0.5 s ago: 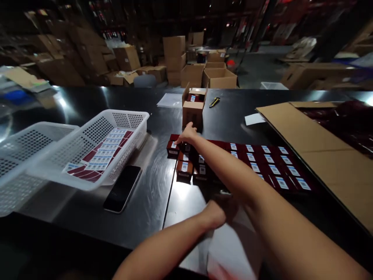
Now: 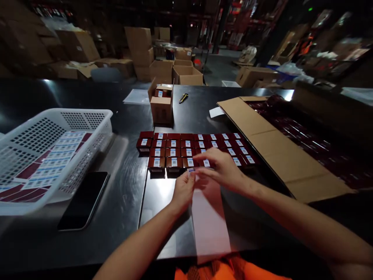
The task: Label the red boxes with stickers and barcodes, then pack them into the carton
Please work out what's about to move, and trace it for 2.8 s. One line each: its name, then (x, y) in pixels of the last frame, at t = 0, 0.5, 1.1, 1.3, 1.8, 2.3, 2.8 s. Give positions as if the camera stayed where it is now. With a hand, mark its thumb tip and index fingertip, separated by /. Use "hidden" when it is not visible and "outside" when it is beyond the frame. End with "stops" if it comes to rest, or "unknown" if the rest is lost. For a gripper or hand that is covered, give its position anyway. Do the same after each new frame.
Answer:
white sticker backing sheet: (209, 216) (210, 215) (214, 208) (214, 199) (213, 199) (213, 200) (212, 202)
small QR code sticker: (192, 170) (193, 172) (154, 127) (143, 128) (144, 132) stops
left hand: (195, 169)/(201, 173) (185, 168)/(196, 180) (212, 188)/(205, 197) (212, 191)/(209, 201) (211, 191)/(215, 198) (211, 192)/(215, 199) (211, 186)/(207, 195)
right hand: (196, 168)/(193, 159) (200, 173)/(198, 173) (153, 124)/(160, 127) (143, 126)/(147, 127) (145, 130)/(148, 129) (144, 132)/(148, 131) (145, 124)/(154, 117)

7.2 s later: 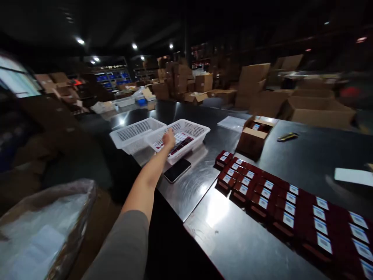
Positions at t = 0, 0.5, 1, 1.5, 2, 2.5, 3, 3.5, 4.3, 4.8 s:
sheet of QR code stickers: (174, 141) (218, 219) (215, 255) (220, 250) (223, 249) (215, 243) (235, 262) (237, 268) (235, 259) (241, 256)
small QR code sticker: hidden hidden (225, 216) (261, 236) (290, 239) (276, 214) (276, 175) (271, 181) (267, 169) hidden
small QR code sticker: hidden hidden hidden hidden hidden (264, 208) (265, 210) (266, 211) (257, 191) (259, 167)
left hand: (179, 129)/(177, 128) (216, 234)/(212, 218) (209, 224)/(206, 224) (230, 227)/(226, 226) (253, 221)/(245, 218) (245, 200)/(241, 202) (250, 202)/(241, 208) (250, 203)/(243, 210) (245, 190)/(239, 196) (247, 193)/(240, 199)

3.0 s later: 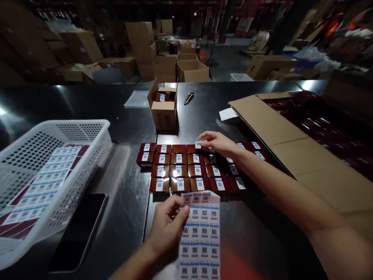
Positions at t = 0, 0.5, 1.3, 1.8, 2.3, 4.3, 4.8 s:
sheet of QR code stickers: (200, 237) (203, 241) (199, 237) (202, 229) (203, 230) (50, 177) (50, 177)
small QR code sticker: (198, 145) (196, 148) (191, 149) hidden hidden hidden hidden
small QR code sticker: (206, 198) (207, 198) (192, 184) (183, 144) (179, 148) hidden hidden
left hand: (192, 204)/(186, 213) (191, 204)/(189, 213) (181, 194)/(179, 198) (184, 194)/(181, 200) (184, 193)/(183, 199) (150, 147)/(142, 142) (153, 146)/(145, 149)
right hand: (197, 143)/(197, 139) (195, 148)/(199, 132) (192, 184)/(189, 181) (179, 138)/(186, 142) (177, 143)/(183, 145) (280, 165)/(281, 152) (242, 158)/(245, 143)

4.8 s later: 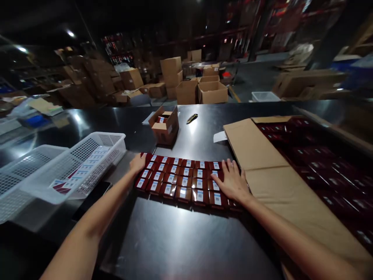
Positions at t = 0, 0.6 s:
left hand: (147, 154)/(143, 155) (189, 170)/(188, 159)
right hand: (213, 173)/(222, 161) (198, 176)/(204, 160)

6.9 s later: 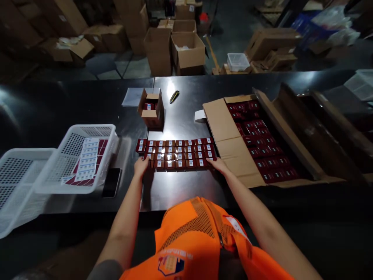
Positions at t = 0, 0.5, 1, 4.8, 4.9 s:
row of three red boxes: (200, 163) (200, 164) (202, 173) (202, 176) (202, 176)
row of four red boxes: (164, 164) (165, 164) (166, 172) (165, 176) (165, 176)
left hand: (149, 156)/(146, 156) (152, 159)/(148, 162) (152, 170)/(147, 169) (153, 181)/(145, 173) (160, 184)/(151, 169)
right hand: (207, 158)/(209, 159) (208, 158)/(210, 158) (206, 177)/(214, 171) (207, 185)/(218, 170) (204, 184)/(211, 167)

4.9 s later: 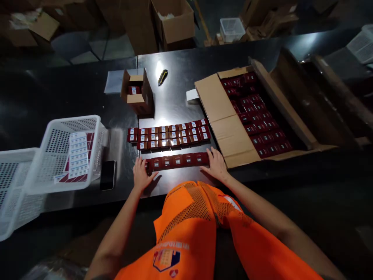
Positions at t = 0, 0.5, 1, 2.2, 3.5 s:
row of three red boxes: (199, 159) (199, 159) (200, 158) (265, 215) (344, 127)
left hand: (157, 171)/(146, 158) (186, 166)/(180, 152) (176, 166)/(170, 151) (180, 163)/(172, 155) unknown
right hand: (201, 166)/(207, 149) (192, 166)/(190, 153) (194, 164)/(195, 153) (267, 214)/(271, 205) (346, 119)/(344, 120)

